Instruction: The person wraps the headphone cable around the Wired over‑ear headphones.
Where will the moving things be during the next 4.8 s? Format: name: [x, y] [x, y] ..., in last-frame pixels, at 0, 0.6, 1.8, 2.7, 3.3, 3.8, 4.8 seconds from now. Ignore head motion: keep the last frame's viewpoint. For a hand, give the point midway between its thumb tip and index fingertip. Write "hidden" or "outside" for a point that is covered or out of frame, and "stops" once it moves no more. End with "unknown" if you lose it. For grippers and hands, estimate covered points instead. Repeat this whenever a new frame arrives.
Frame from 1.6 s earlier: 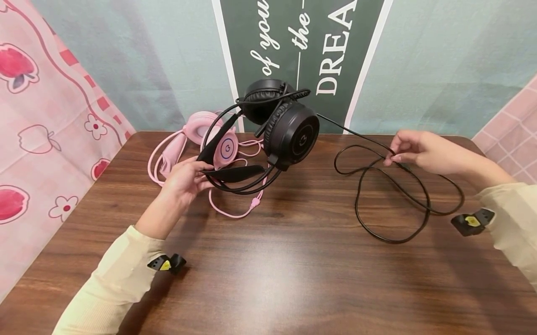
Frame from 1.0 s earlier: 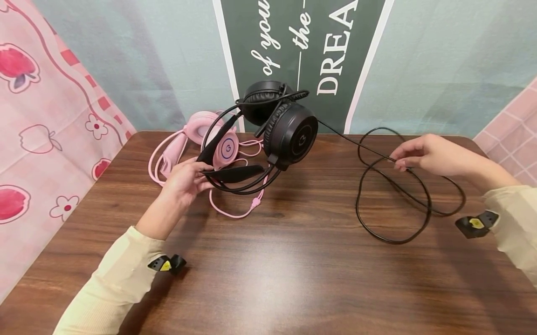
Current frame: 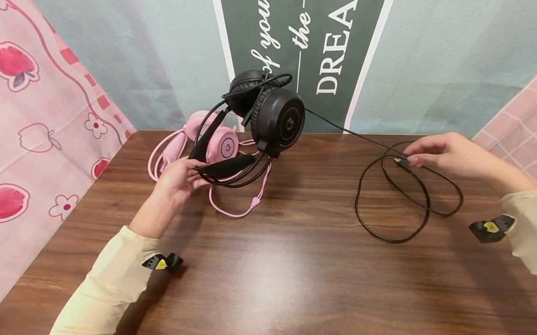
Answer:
black wired over-ear headphones: [253, 128] [256, 124] [264, 131] [282, 136] [289, 140] [300, 150] [310, 165]
left hand: [206, 161] [212, 163] [223, 160] [235, 159] [241, 162] [249, 167] [251, 176]
right hand: [418, 158] [398, 170] [364, 164] [357, 136] [350, 121] [355, 115] [360, 118]

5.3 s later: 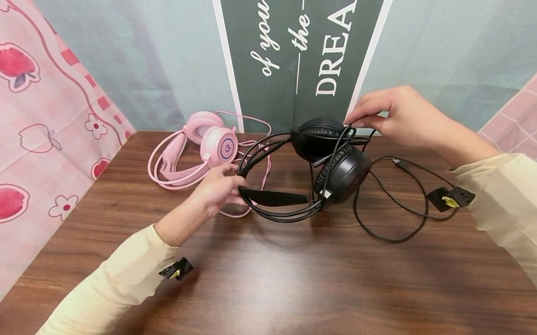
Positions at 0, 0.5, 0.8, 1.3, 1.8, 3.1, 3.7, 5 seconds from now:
black wired over-ear headphones: [309, 168] [310, 173] [309, 174] [311, 178] [314, 187] [313, 195] [313, 195] [306, 190]
left hand: [249, 178] [249, 182] [249, 182] [251, 182] [252, 184] [255, 176] [258, 169] [247, 165]
right hand: [359, 123] [361, 122] [363, 121] [365, 115] [363, 106] [350, 116] [346, 122] [370, 129]

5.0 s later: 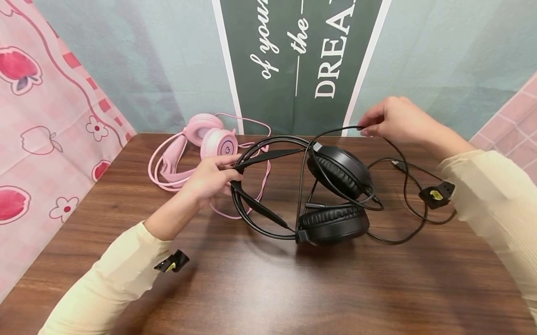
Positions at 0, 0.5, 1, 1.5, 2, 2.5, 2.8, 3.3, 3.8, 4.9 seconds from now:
black wired over-ear headphones: [305, 191] [288, 165] [273, 147] [267, 139] [261, 132] [262, 126] [265, 124] [267, 127] [270, 131] [279, 141]
left hand: [247, 167] [229, 164] [219, 165] [214, 170] [216, 172] [222, 167] [227, 165] [229, 166] [234, 169] [240, 168]
right hand: [368, 130] [387, 134] [394, 140] [400, 142] [389, 158] [379, 170] [375, 179] [371, 181] [367, 183] [356, 148]

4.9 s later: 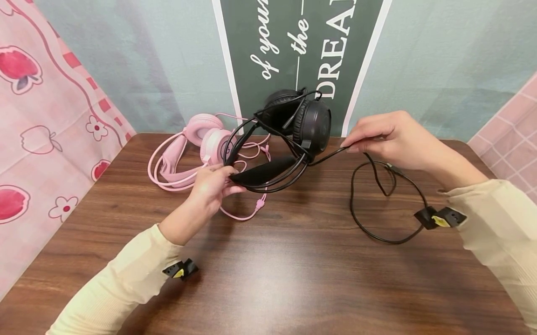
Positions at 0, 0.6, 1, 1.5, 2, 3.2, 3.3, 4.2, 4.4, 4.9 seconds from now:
black wired over-ear headphones: [279, 141] [288, 150] [293, 154] [297, 161] [298, 164] [308, 182] [309, 184] [313, 194] [313, 197] [316, 203]
left hand: [240, 169] [248, 172] [251, 173] [252, 177] [252, 180] [254, 185] [253, 185] [254, 188] stops
right hand: [356, 149] [347, 146] [344, 146] [343, 150] [347, 145] [358, 119] [359, 119] [364, 116] [362, 121] [363, 121]

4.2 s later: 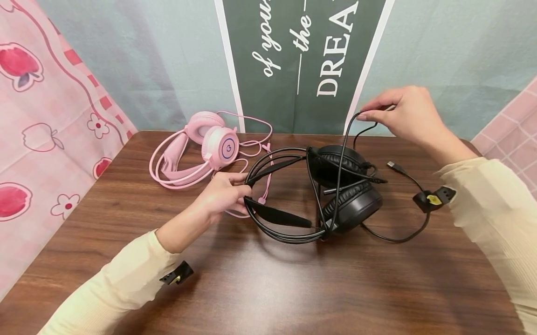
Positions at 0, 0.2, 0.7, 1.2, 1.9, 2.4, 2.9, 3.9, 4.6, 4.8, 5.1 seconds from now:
black wired over-ear headphones: [315, 193] [316, 195] [318, 202] [320, 207] [325, 210] [326, 212] [325, 207] [318, 193] [301, 173] [295, 164] [288, 154]
left hand: [256, 186] [255, 187] [259, 189] [261, 191] [267, 192] [269, 192] [263, 190] [253, 190] [239, 183] [236, 180] [232, 176]
right hand: [367, 113] [366, 119] [366, 119] [362, 121] [344, 125] [344, 134] [350, 143] [370, 145] [386, 143] [389, 144] [387, 148]

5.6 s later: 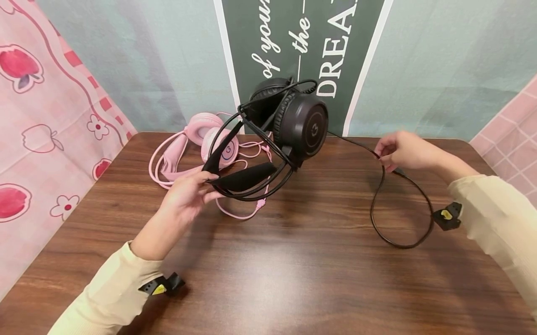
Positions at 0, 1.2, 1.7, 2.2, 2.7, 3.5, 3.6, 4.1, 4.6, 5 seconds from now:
black wired over-ear headphones: [272, 140] [256, 127] [257, 126] [257, 127] [259, 129] [272, 140] [274, 141] [288, 153] [294, 161] [295, 166]
left hand: [223, 170] [214, 167] [218, 163] [219, 162] [220, 162] [230, 167] [231, 166] [241, 169] [245, 172] [245, 177]
right hand: [386, 160] [382, 173] [371, 189] [363, 192] [359, 188] [352, 162] [350, 158] [351, 150] stops

